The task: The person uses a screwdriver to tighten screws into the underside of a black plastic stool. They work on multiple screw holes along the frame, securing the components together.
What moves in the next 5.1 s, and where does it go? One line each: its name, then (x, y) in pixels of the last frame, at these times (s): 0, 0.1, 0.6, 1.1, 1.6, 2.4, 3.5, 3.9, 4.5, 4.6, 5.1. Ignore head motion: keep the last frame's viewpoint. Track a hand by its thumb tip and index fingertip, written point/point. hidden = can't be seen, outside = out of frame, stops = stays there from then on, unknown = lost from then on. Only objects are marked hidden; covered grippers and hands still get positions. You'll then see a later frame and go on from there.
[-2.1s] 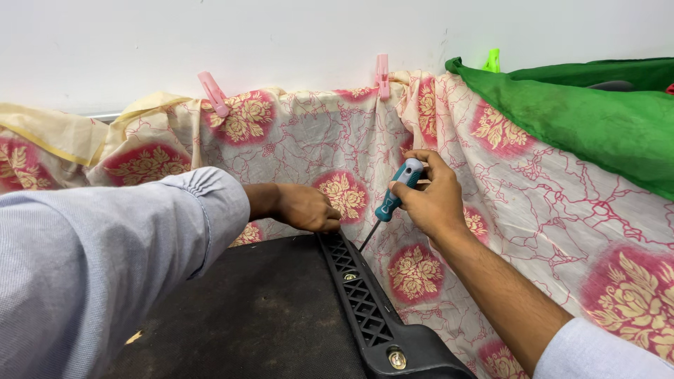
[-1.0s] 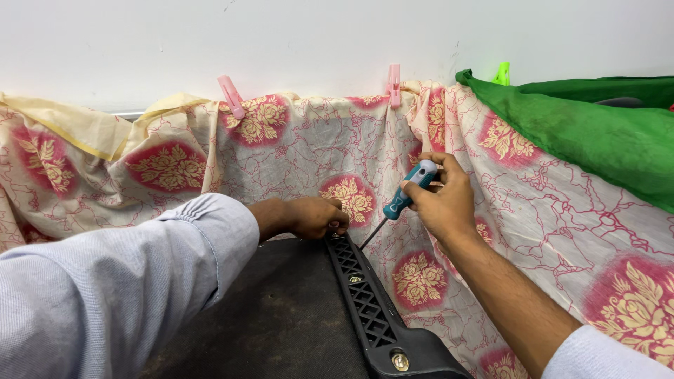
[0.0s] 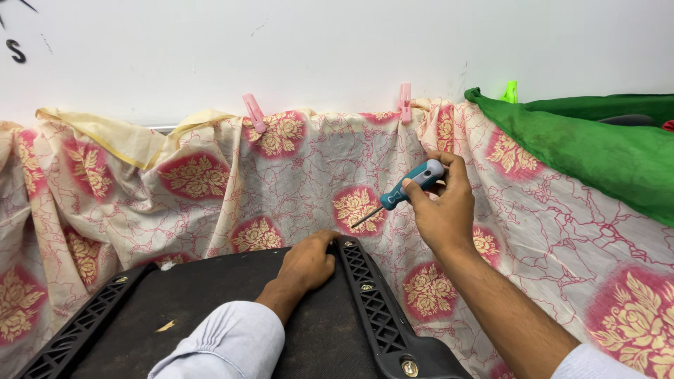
teal-handled screwdriver: (402, 191) (401, 191) (401, 186) (380, 249) (392, 229) (383, 176) (358, 176) (349, 175) stops
left hand: (328, 257)/(336, 235) (327, 257)/(336, 237) (326, 258)/(337, 235) (328, 256)/(321, 229) (325, 253)/(306, 217) (321, 261)/(336, 226) (327, 263)/(326, 221) stops
right hand: (405, 182)/(428, 156) (404, 188)/(426, 160) (404, 182)/(423, 161) (393, 266)/(394, 236) (403, 252)/(395, 227) (384, 154)/(402, 161) (349, 153)/(359, 132) (342, 152)/(337, 126) (338, 138)/(334, 129) (337, 146)/(340, 137) (332, 145)/(344, 120)

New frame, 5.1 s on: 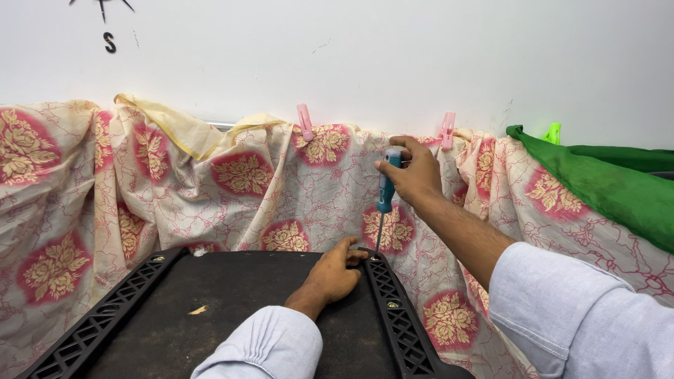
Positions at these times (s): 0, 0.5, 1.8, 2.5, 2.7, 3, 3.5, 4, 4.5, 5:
right hand: (378, 164)/(392, 143) (380, 165)/(390, 147) (387, 161)/(395, 144) (391, 162)/(388, 143) (381, 162)/(385, 151) (375, 171)/(387, 143) (377, 177)/(385, 149) (380, 181)/(393, 145) stops

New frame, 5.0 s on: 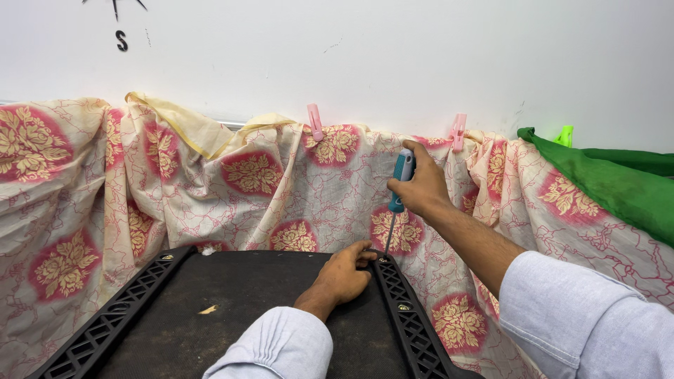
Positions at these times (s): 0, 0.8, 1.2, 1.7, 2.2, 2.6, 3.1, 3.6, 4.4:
teal-handled screwdriver: (397, 194) (416, 199) (430, 209) (445, 227) (424, 225) (416, 224) (418, 227) (416, 225) (428, 230)
left hand: (363, 277)/(368, 241) (362, 277)/(367, 242) (366, 276)/(385, 259) (378, 295)/(399, 283) (411, 281)/(422, 266) (411, 283)/(417, 275) (419, 285)/(414, 278) (424, 267)/(416, 257) (430, 230)/(433, 212)
right hand: (391, 185)/(409, 143) (424, 186)/(424, 154) (436, 195)/(430, 154) (452, 217)/(450, 178) (405, 179)/(415, 173) (405, 192)/(413, 163) (407, 198)/(411, 171) (408, 197)/(407, 167) (422, 201)/(425, 170)

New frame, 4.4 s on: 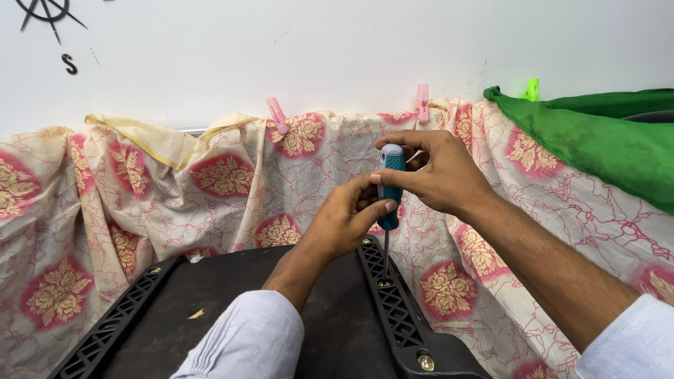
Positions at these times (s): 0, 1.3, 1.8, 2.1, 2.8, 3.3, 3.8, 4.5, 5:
teal-handled screwdriver: (390, 205) (383, 200) (386, 200) (385, 199) (383, 198) (392, 185) (395, 193) (376, 190) (371, 196)
left hand: (392, 205)/(395, 186) (402, 175)/(413, 159) (406, 176)/(393, 179) (405, 178)/(392, 177) (407, 177)/(398, 180) (414, 163)/(408, 164) (421, 171)/(418, 174) (382, 174)/(367, 182) (386, 182)/(364, 190)
right hand: (377, 178)/(378, 146) (375, 150)/(366, 137) (371, 144)/(369, 147) (371, 145)/(363, 146) (374, 156)/(359, 150) (394, 150)/(381, 145) (398, 147)/(382, 126) (366, 152)/(356, 142) (358, 155)/(350, 146)

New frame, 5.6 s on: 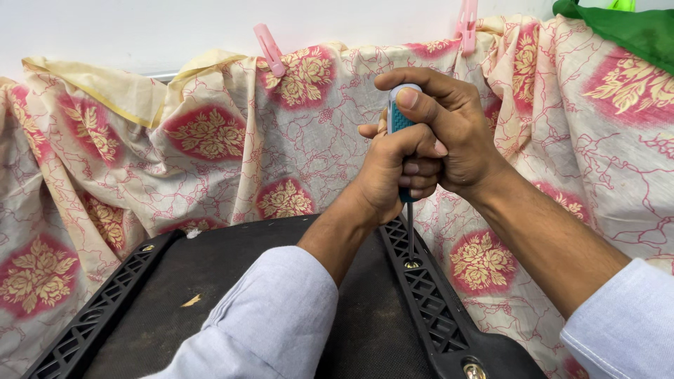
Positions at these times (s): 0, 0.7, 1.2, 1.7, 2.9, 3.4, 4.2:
teal-handled screwdriver: (403, 166) (404, 163) (417, 162) (421, 168) (401, 166) (401, 163) (406, 172)
left hand: (437, 142)/(406, 155) (440, 128)/(426, 142) (436, 155)/(415, 164) (441, 160)/(416, 168) (435, 161)/(422, 172) (437, 157)/(421, 167) (445, 176)/(415, 194)
right hand: (410, 97)/(383, 90) (414, 83)/(384, 86) (413, 71)/(399, 107) (392, 41)/(429, 82) (366, 67)/(405, 115) (349, 75)/(378, 106) (384, 64)/(428, 105)

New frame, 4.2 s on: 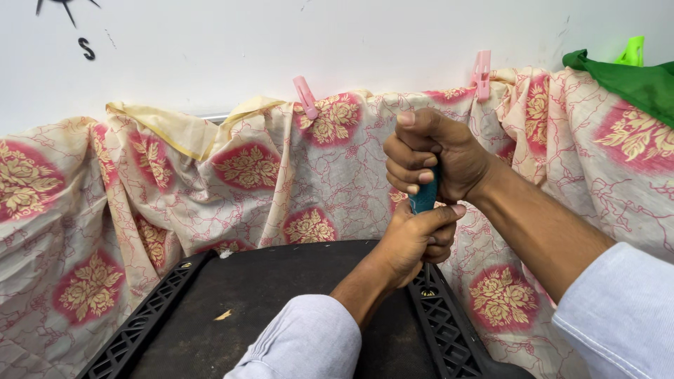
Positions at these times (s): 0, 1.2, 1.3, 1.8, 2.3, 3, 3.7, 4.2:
teal-handled screwdriver: (423, 205) (434, 198) (431, 202) (442, 199) (437, 209) (437, 200) (400, 197) (431, 200)
left hand: (460, 210)/(432, 226) (449, 230)/(450, 228) (434, 233)/(444, 223) (433, 263)/(441, 245) (430, 285)/(430, 268) (423, 289)/(435, 271) (419, 282)/(411, 264) (424, 285)/(434, 270)
right hand: (405, 112)/(444, 147) (429, 142)/(415, 127) (428, 150)/(416, 135) (437, 147)/(427, 124) (436, 181)/(421, 129) (419, 179)/(449, 121) (399, 256)/(411, 243) (422, 256)/(424, 244)

